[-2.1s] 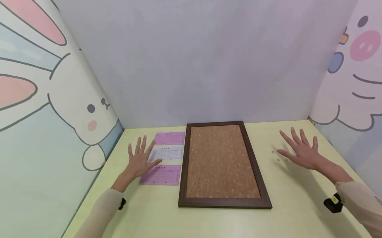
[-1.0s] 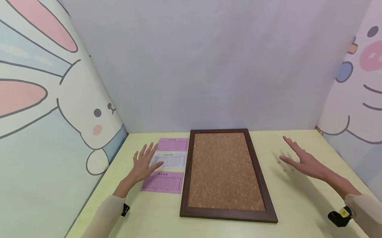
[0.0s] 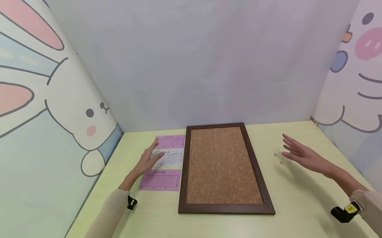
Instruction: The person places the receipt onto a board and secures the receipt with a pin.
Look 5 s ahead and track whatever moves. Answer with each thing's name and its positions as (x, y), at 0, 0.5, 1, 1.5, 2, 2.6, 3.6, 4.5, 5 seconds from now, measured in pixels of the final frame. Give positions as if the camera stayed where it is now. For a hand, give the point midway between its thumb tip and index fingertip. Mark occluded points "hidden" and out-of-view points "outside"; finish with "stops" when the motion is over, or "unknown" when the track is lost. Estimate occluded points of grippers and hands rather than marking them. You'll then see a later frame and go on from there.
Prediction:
left hand: (159, 146) (159, 143) (158, 142) (159, 140) (157, 142) (155, 143) (156, 143) (152, 143) (151, 142)
right hand: (288, 145) (288, 145) (288, 148) (280, 149) (278, 151) (276, 156) (272, 155) (272, 157) (269, 157)

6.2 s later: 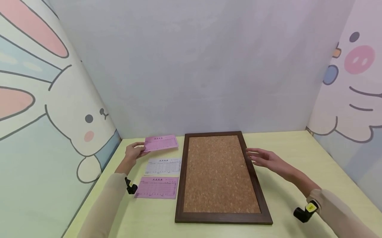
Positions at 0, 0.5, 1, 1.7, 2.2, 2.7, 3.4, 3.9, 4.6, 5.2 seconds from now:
pink paper receipt: (161, 143) (162, 141) (163, 142) (163, 142) (166, 141) (168, 142) (170, 143) (174, 144) (177, 145) (184, 149)
left hand: (142, 147) (144, 145) (145, 147) (145, 147) (147, 146) (149, 147) (151, 148) (155, 148) (159, 149) (164, 152)
right hand: (252, 156) (247, 155) (241, 155) (232, 155) (226, 154) (221, 153) (216, 154) (212, 156) (203, 153) (201, 155)

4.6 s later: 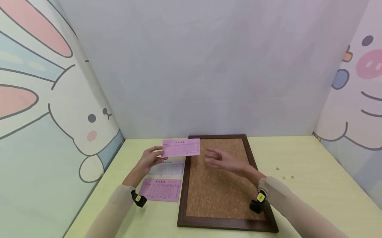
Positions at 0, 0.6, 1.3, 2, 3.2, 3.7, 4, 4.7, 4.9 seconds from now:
pink paper receipt: (181, 147) (188, 151) (194, 151) (201, 151) (210, 150) (213, 149) (215, 147) stops
left hand: (162, 151) (168, 153) (174, 153) (181, 154) (190, 153) (193, 151) (195, 148) stops
right hand: (207, 156) (205, 158) (213, 156) (220, 156) (231, 154) (235, 153) (235, 151) stops

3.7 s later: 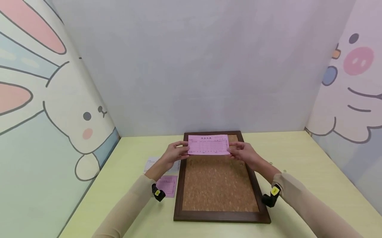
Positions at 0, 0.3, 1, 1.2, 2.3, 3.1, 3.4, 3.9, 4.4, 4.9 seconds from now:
left hand: (189, 147) (191, 145) (193, 144) (193, 143) (194, 143) (196, 142) (196, 143) (197, 146) (197, 146) (199, 148)

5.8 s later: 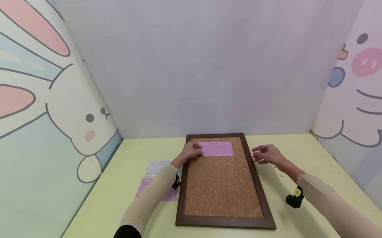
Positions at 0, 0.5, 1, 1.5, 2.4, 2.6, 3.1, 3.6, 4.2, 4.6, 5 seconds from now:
small metal thumbtack: (275, 167) (275, 167) (275, 167) (275, 167) (263, 161) (258, 159) (245, 162) (242, 167) stops
right hand: (255, 155) (268, 157) (277, 162) (279, 167) (267, 163) (261, 162) (247, 165) (244, 169) stops

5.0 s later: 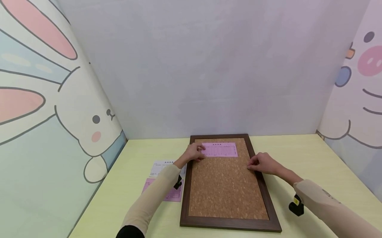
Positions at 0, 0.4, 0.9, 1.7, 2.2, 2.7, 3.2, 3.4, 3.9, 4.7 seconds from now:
small metal thumbtack: (248, 168) (247, 165) (237, 158) (230, 148) (223, 143) stops
right hand: (250, 170) (250, 167) (240, 160) (232, 150) (226, 145) stops

